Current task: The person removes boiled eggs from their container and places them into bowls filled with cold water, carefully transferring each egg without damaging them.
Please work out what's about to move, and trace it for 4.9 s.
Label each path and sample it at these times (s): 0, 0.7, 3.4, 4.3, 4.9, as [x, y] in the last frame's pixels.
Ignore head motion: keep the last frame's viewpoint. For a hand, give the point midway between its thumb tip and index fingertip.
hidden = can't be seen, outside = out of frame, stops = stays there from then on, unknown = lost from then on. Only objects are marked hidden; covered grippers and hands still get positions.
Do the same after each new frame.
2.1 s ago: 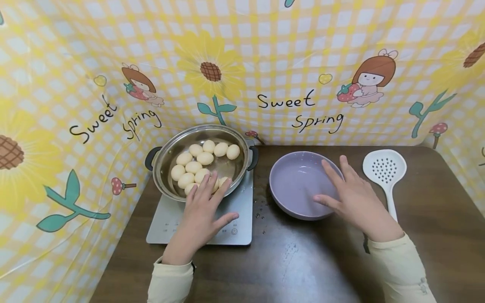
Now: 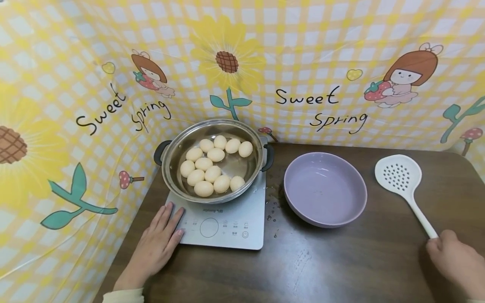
white slotted spoon with wooden handle: [413, 204] [415, 202] [393, 184] [350, 165] [313, 164]
right hand: [427, 242] [428, 235] [427, 215] [387, 194] [347, 190]

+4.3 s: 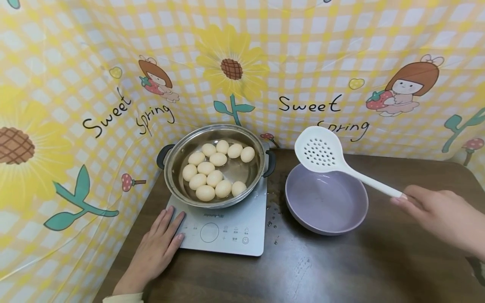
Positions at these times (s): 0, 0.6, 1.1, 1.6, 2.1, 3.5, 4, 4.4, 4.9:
white slotted spoon with wooden handle: [352, 172] [316, 170] [293, 169] [276, 164] [268, 168] [248, 173] [247, 173] [249, 172] [252, 171]
pale boiled egg: [239, 189] [239, 189] [239, 189] [239, 189] [239, 189] [215, 197] [212, 194] [209, 184] [213, 174]
right hand: [389, 202] [348, 196] [325, 192] [308, 183] [305, 174] [277, 168] stops

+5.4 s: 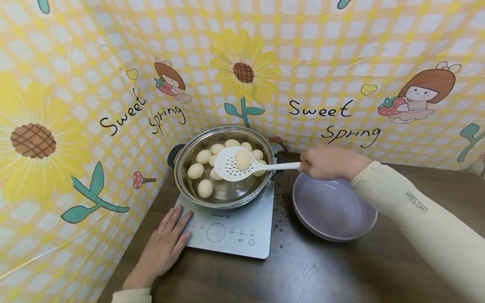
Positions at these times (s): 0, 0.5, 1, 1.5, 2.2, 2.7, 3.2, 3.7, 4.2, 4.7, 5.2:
white slotted spoon with wooden handle: [268, 167] [274, 166] [283, 165] [292, 165] [304, 166] [312, 167] [322, 170] [328, 171] [334, 173] [341, 177] [361, 189]
pale boiled egg: [242, 160] [248, 156] [258, 155] [266, 155] [278, 156] [285, 156] [295, 158] [301, 160] [305, 162] [313, 167] [317, 178]
right hand: [295, 170] [300, 171] [310, 171] [320, 169] [334, 170] [342, 174] [354, 178] [362, 180] [368, 182] [375, 185] [390, 195]

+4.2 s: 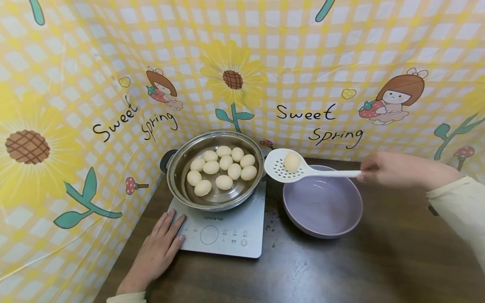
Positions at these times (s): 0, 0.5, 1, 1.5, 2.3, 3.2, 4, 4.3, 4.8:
white slotted spoon with wooden handle: [320, 173] [327, 176] [346, 187] [357, 185] [351, 166] [342, 155] [274, 156] [264, 160] [259, 160]
pale boiled egg: [292, 162] [299, 166] [303, 177] [312, 187] [306, 217] stops
right hand: [351, 180] [358, 182] [372, 192] [384, 191] [387, 180] [381, 172] [305, 171] [293, 172] [286, 172]

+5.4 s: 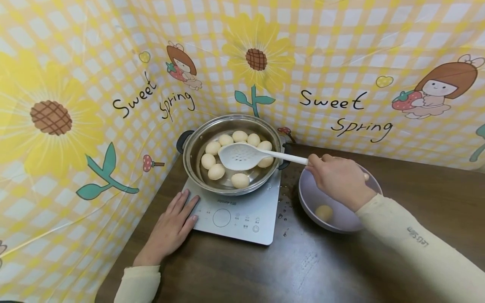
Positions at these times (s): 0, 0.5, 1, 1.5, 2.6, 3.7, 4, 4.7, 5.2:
white slotted spoon with wooden handle: [274, 155] [267, 164] [263, 168] [261, 170] [283, 157] [309, 156] [313, 157] [319, 159] [330, 163]
pale boiled egg: [240, 180] [238, 185] [234, 183] [225, 178] [246, 156] [270, 151] [273, 150] [280, 151] [289, 154]
right hand: [302, 166] [298, 171] [295, 173] [288, 174] [308, 162] [337, 163] [340, 164] [349, 168] [360, 172]

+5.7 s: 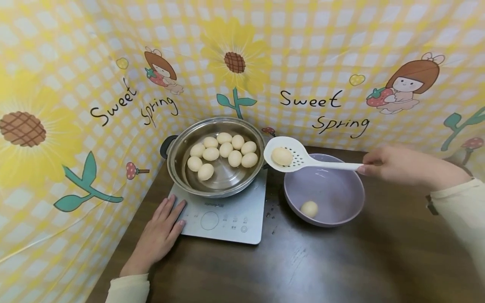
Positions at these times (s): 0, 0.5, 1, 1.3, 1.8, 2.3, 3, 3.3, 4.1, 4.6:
white slotted spoon with wooden handle: [321, 164] [332, 174] [337, 182] [343, 185] [356, 181] [367, 155] [361, 152] [348, 149] [273, 134] [261, 142]
pale boiled egg: [281, 156] [294, 165] [302, 169] [308, 171] [318, 174] [324, 159] [326, 205] stops
right hand: [350, 173] [361, 183] [365, 191] [370, 194] [385, 193] [397, 176] [389, 173] [375, 171] [305, 156] [291, 154]

